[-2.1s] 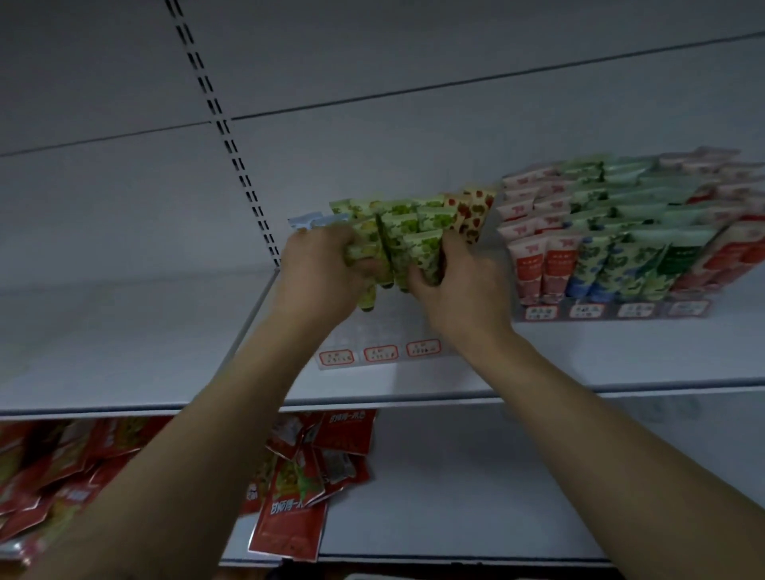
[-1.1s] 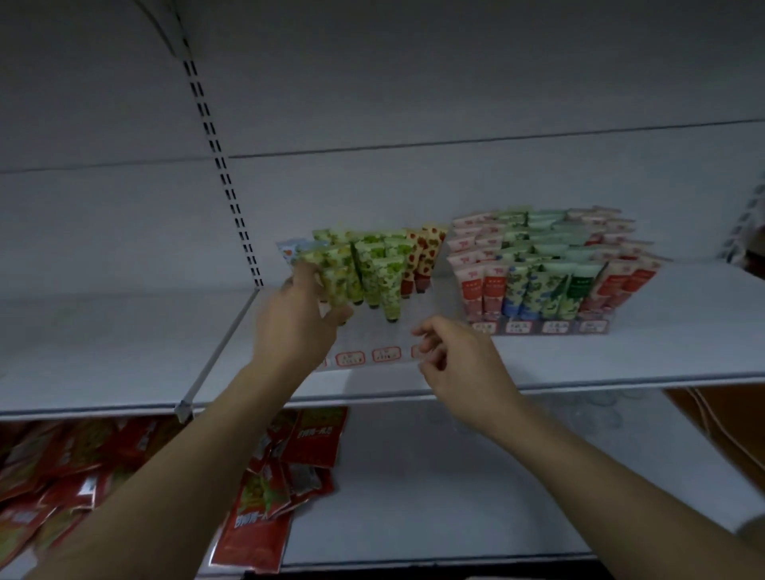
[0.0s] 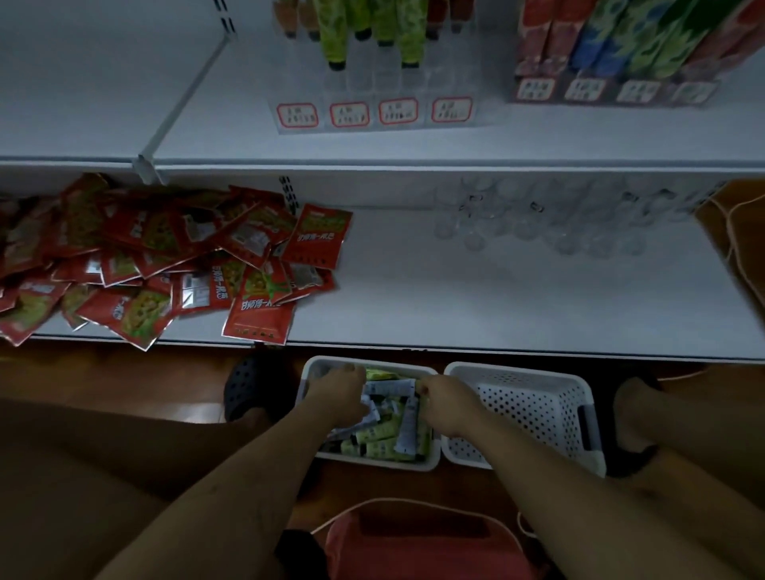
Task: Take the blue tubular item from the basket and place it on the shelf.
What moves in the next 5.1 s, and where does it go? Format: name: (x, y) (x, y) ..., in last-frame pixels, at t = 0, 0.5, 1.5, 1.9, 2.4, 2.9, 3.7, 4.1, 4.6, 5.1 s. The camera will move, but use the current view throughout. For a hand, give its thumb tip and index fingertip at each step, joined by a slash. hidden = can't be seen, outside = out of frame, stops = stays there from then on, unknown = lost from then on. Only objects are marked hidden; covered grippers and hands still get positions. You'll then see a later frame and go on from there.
yellow-green patterned tube: hidden hidden hidden (373, 364) (347, 380) (362, 369) (390, 289) (375, 126) outside outside
green leaf-patterned tube: hidden hidden hidden hidden (376, 432) (414, 377) (435, 290) (451, 125) outside outside
left hand: (365, 399)/(357, 382) (362, 388)/(374, 356) (350, 402)/(357, 371) (369, 368)/(366, 377) (351, 372)/(351, 382) (371, 355)/(367, 371) (398, 275)/(401, 280) (384, 103)/(382, 88) outside outside
right hand: (424, 407)/(418, 397) (414, 445)/(415, 437) (376, 432)/(407, 402) (379, 429)/(382, 421) (377, 416)/(376, 417) (412, 368)/(395, 360) (424, 289)/(420, 264) (430, 101)/(434, 64) outside outside

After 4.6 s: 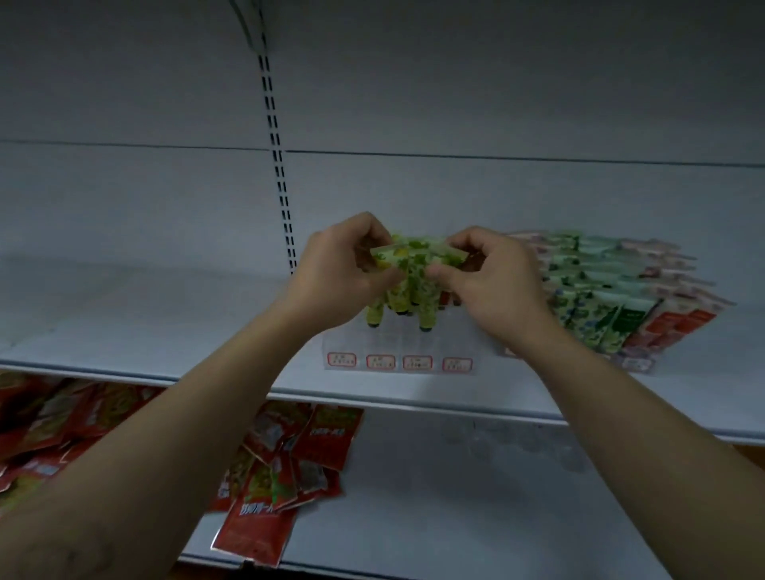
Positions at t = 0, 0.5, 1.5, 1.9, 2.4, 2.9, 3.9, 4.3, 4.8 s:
green leaf-patterned tube: (442, 269) (409, 291) (416, 282) (417, 279) (417, 278) (415, 286) (411, 287) (411, 289) (409, 296)
left hand: (404, 271)/(390, 255) (393, 269)/(385, 255) (390, 243)/(385, 237) (393, 251)/(390, 240) (398, 260)/(400, 244) (403, 262)/(399, 255) (387, 264)/(394, 258) (406, 273)/(395, 267) (395, 273)/(402, 260)
right hand: (423, 262)/(437, 255) (404, 279)/(412, 267) (413, 267)/(422, 252) (417, 279)/(428, 263) (411, 260)/(424, 259) (405, 266)/(414, 259) (405, 266)/(418, 267) (411, 268)/(421, 268) (426, 273)/(424, 269)

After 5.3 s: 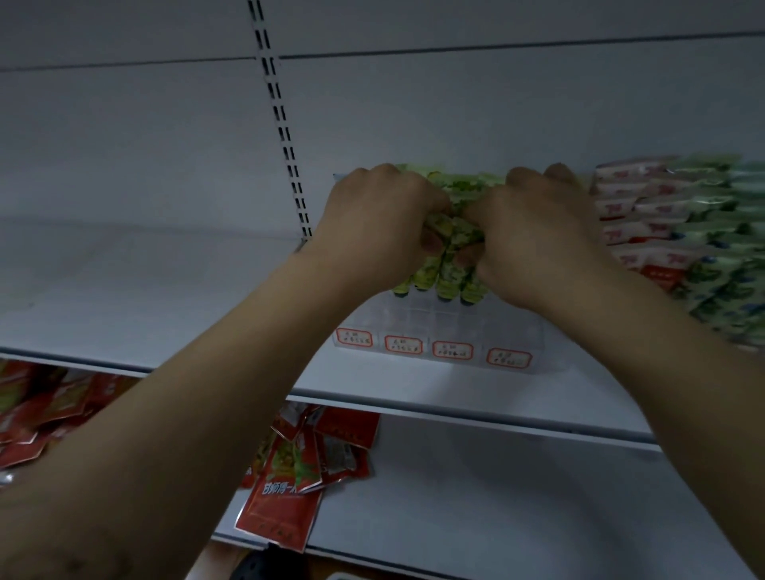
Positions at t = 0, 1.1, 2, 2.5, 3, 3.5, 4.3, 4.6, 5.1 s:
left hand: (440, 221)/(454, 201) (426, 234)/(418, 233) (428, 381)/(413, 343) outside outside outside outside outside outside
right hand: (470, 237)/(479, 231) (475, 234)/(476, 227) (452, 391)/(475, 321) outside outside outside outside outside outside

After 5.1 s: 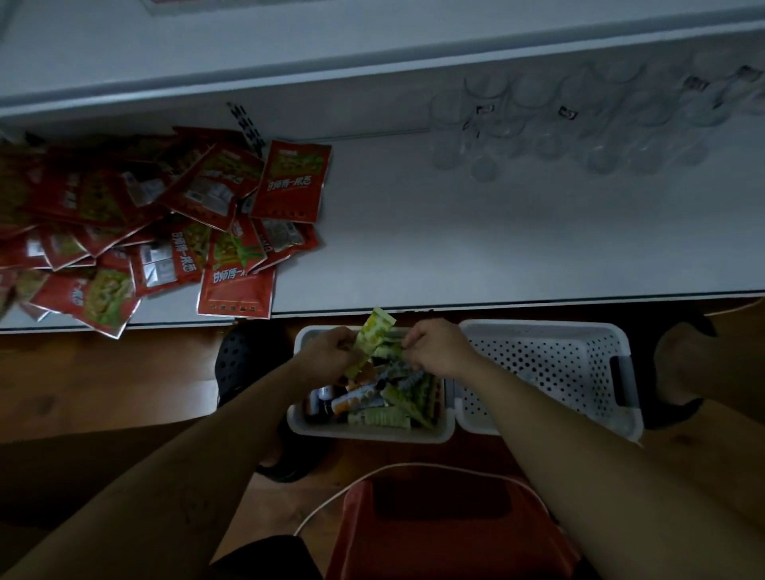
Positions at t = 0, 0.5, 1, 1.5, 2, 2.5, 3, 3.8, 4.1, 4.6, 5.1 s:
yellow-green patterned tube: (371, 336) (355, 359) (336, 349) (345, 345) (345, 304) (253, 36) outside outside outside outside outside
yellow-green patterned tube: hidden hidden hidden (389, 351) (389, 303) (318, 23) outside outside outside outside outside
pale green tube: (406, 404) (393, 395) (387, 374) hidden hidden hidden hidden hidden hidden hidden hidden
left hand: (365, 354)/(364, 348) (357, 374)/(353, 367) (336, 370)/(330, 352) (343, 367)/(339, 351) (353, 285)/(329, 304) outside unknown
right hand: (400, 352)/(401, 350) (413, 398)/(416, 400) (387, 379)/(389, 375) (386, 375)/(387, 348) (374, 305)/(384, 293) outside unknown

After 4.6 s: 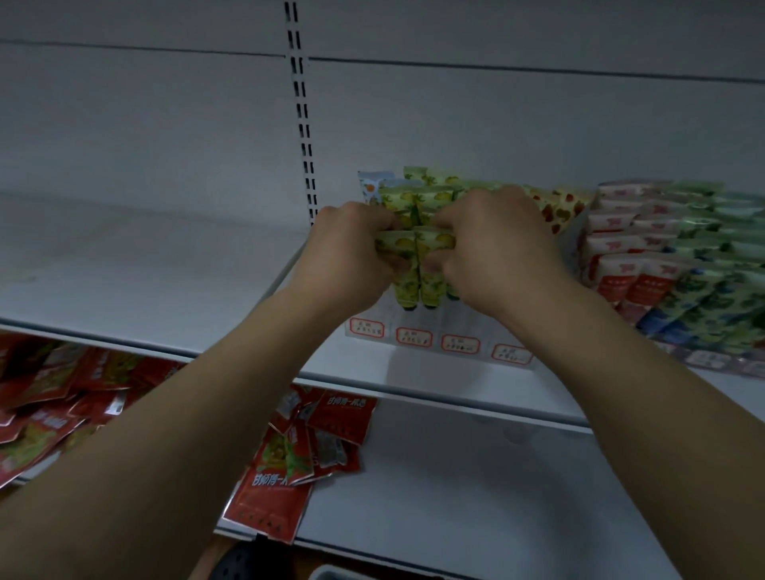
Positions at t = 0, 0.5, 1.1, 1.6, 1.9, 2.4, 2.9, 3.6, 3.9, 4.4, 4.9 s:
left hand: (399, 252)/(408, 231) (395, 256)/(406, 241) (393, 330)/(385, 287) outside/(371, 570) outside outside outside outside outside outside outside
right hand: (437, 245)/(440, 240) (442, 255)/(443, 254) (447, 408)/(478, 337) outside/(430, 574) outside outside outside outside outside outside outside

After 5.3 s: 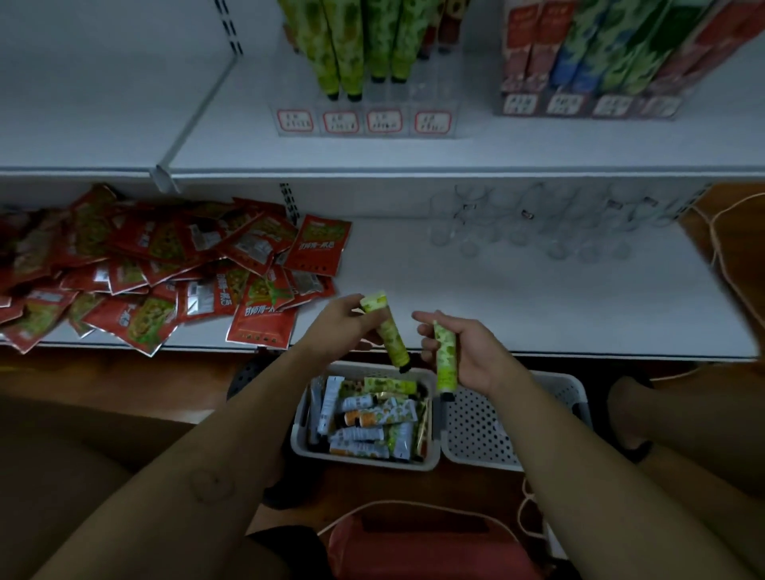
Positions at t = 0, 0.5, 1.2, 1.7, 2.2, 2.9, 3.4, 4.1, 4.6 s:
yellow-green patterned tube: (387, 330) (410, 278) (419, 67) outside (321, 4) (323, 50) (325, 47) (319, 53) (316, 47)
green leaf-patterned tube: (446, 358) (459, 298) (498, 81) (450, 21) (428, 11) (383, 3) (372, 28) (372, 40) (370, 36)
left hand: (385, 310)/(384, 315) (418, 246)/(421, 242) outside/(417, 23) outside outside (311, 20)/(319, 12) (320, 11)/outside (308, 28)/(310, 15) (297, 21)/(302, 13)
right hand: (429, 313)/(410, 317) (447, 221)/(413, 242) outside/(444, 21) (436, 24)/outside outside outside outside outside outside/(379, 3)

